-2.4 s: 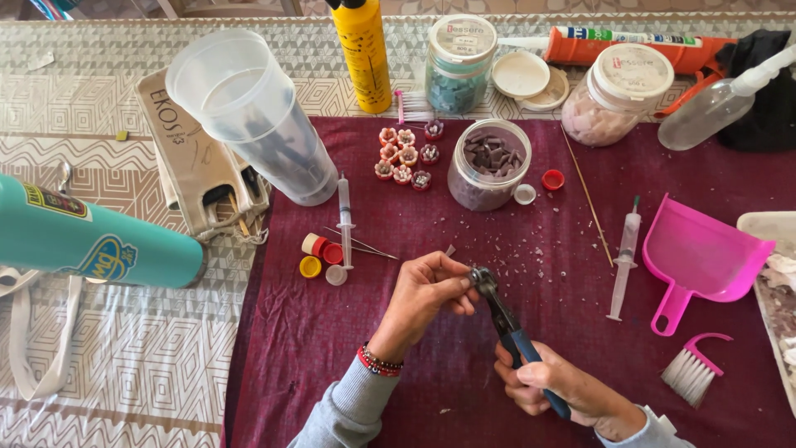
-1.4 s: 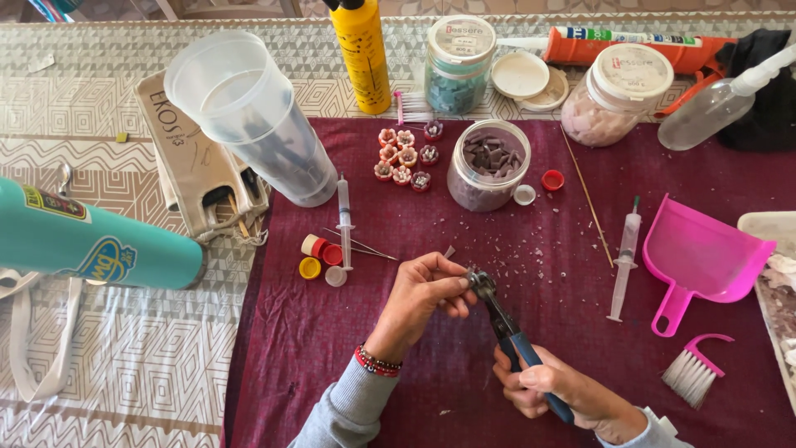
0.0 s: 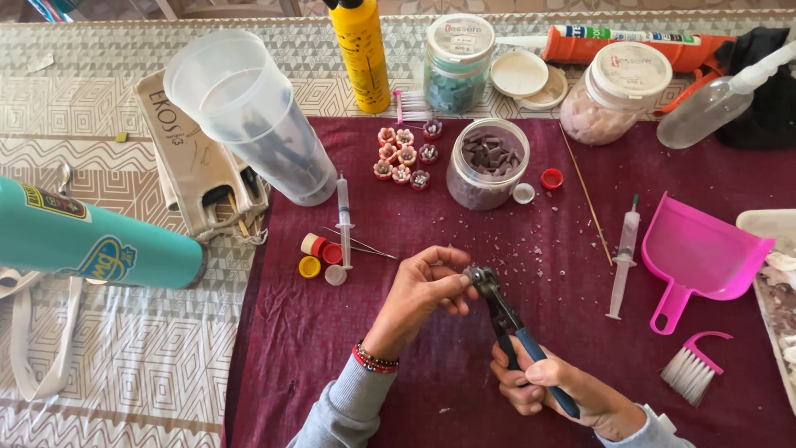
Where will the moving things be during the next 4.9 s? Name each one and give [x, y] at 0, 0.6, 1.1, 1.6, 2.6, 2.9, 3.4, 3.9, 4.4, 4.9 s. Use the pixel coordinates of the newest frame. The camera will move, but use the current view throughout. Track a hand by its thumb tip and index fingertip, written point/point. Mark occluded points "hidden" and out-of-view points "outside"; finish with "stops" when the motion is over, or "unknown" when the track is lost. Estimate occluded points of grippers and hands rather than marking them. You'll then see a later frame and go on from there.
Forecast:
small trimmed purple tile piece: [470, 276] [470, 272] [454, 265] [472, 278] [471, 281] [469, 279] [473, 281] stops
left hand: [471, 278]/[467, 265] [464, 276]/[464, 267] [453, 267]/[465, 255] [469, 281]/[467, 272] [469, 283]/[468, 277] [467, 281]/[465, 274] [473, 287]/[466, 278] stops

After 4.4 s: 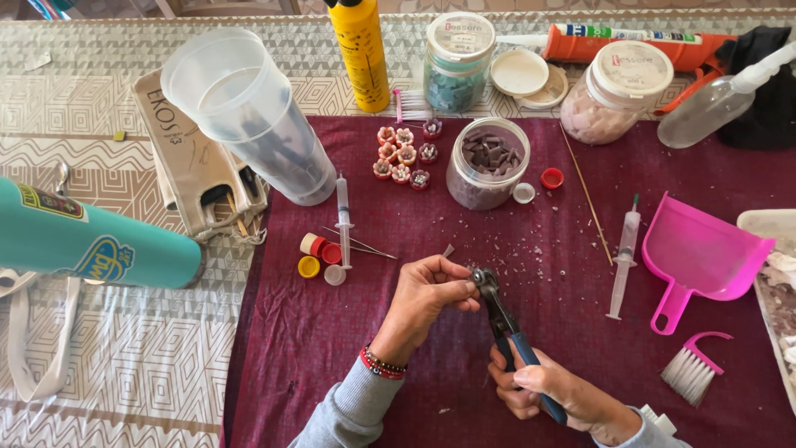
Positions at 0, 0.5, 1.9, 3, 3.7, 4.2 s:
blue-handled mosaic nippers: [504, 326] [505, 326] [507, 320] [519, 312] stops
small trimmed purple tile piece: [474, 280] [476, 280] [478, 277] hidden [414, 288] hidden
left hand: [472, 286]/[468, 279] [475, 286]/[469, 278] [479, 284]/[475, 270] [405, 262]/[417, 258] [387, 286]/[399, 293] [426, 283]/[404, 294]
right hand: [511, 379]/[509, 373] [517, 381]/[506, 370] [511, 376]/[506, 363] [527, 358]/[513, 354] stops

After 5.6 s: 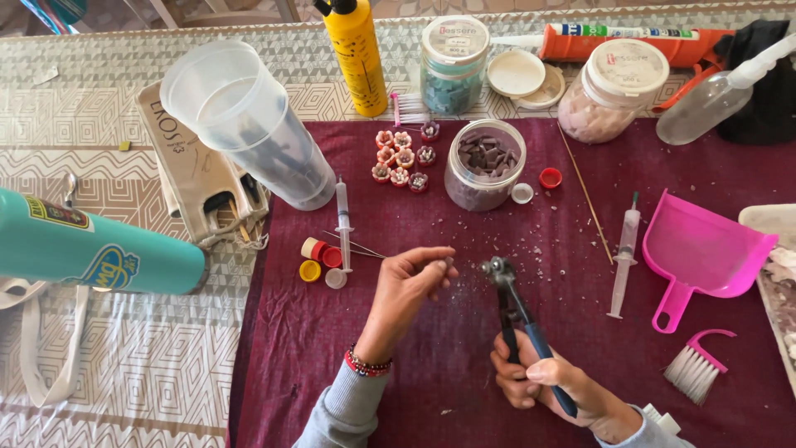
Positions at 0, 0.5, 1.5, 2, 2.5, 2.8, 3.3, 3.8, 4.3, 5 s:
small rectangular purple tile piece: [448, 261] [450, 262] [449, 258] [461, 261] [472, 263] stops
small tapered purple tile piece: [448, 253] [448, 253] [448, 253] [448, 253] [459, 259] [466, 264] [479, 272] [478, 277] stops
left hand: [444, 263]/[455, 254] [427, 247]/[453, 251] [441, 257]/[452, 250] [452, 280]/[471, 257] [451, 254]/[447, 257] [454, 259]/[455, 252] [474, 273]/[474, 269] [474, 277]/[468, 275] stops
right hand: [526, 373]/[507, 360] [527, 370]/[505, 358] [527, 368]/[506, 356] [531, 365]/[511, 353] [526, 368]/[506, 354] [527, 370]/[505, 356] [525, 376]/[506, 363] [520, 382]/[508, 367] [521, 380]/[506, 369] [510, 377]/[511, 370]

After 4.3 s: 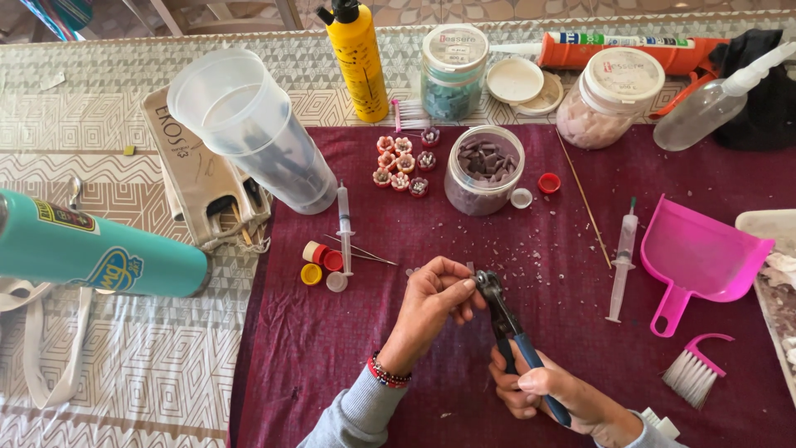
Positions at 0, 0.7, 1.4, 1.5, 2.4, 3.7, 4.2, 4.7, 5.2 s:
small tapered purple tile piece: [475, 281] [473, 282] [468, 281] [469, 284] [462, 292] [460, 288] [461, 287] stops
left hand: [473, 281]/[468, 280] [470, 282]/[466, 280] [460, 280]/[464, 272] [463, 285]/[461, 282] [459, 296]/[458, 290] [461, 290]/[453, 286] [461, 287]/[453, 286] stops

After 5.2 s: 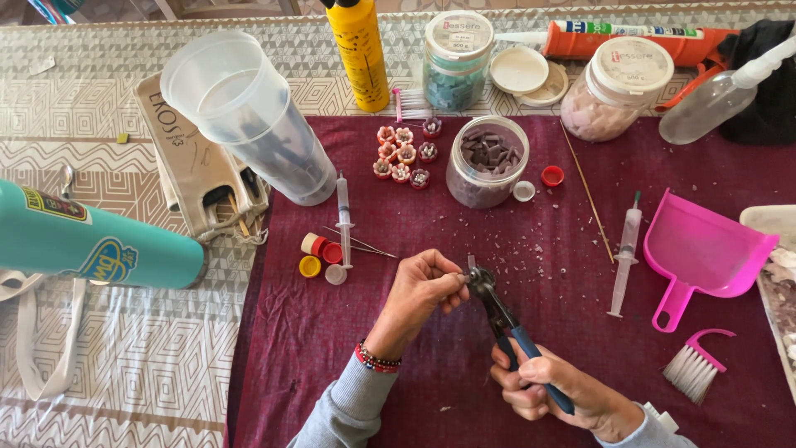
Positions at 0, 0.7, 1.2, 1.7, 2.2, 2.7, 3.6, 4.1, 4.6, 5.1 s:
right hand: [516, 377]/[509, 368] [539, 382]/[513, 374] [535, 387]/[509, 378] [533, 387]/[509, 379] [517, 388]/[508, 376] [537, 370]/[512, 366] [525, 377]/[506, 367] [520, 377]/[509, 366] [519, 377]/[510, 369] [509, 371]/[511, 367]

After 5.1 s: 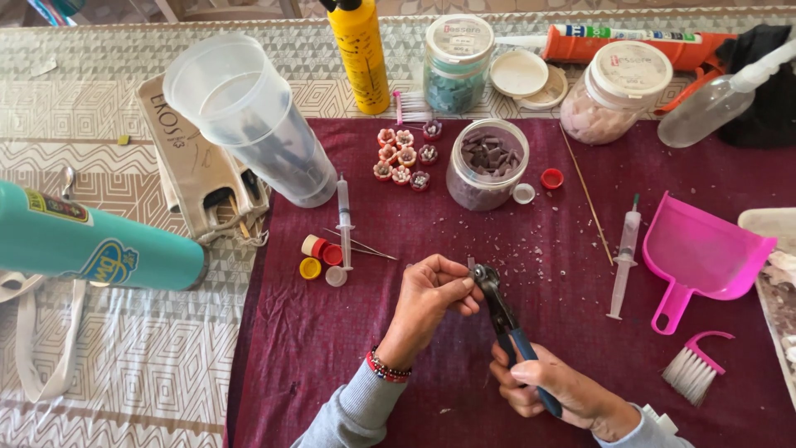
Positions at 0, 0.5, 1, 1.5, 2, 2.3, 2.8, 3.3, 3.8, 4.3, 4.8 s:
small tapered purple tile piece: [474, 280] [475, 280] [475, 277] [474, 279] [473, 279] [469, 279] [468, 282] [469, 282] [466, 281] [459, 291] [458, 291]
left hand: [472, 281]/[464, 276] [473, 282]/[466, 277] [471, 279]/[470, 273] [470, 280]/[467, 279] [468, 281]/[466, 279] [465, 281]/[463, 278] [463, 287]/[465, 282] [464, 286]/[464, 282] [460, 282]/[467, 278] [456, 292]/[454, 288] [451, 293]/[453, 288]
right hand: [508, 372]/[510, 368] [518, 379]/[509, 369] [527, 369]/[506, 366] [533, 380]/[505, 371] [520, 379]/[509, 371] [515, 376]/[510, 371] [534, 383]/[509, 374] [525, 380]/[510, 373] [536, 382]/[509, 376] stops

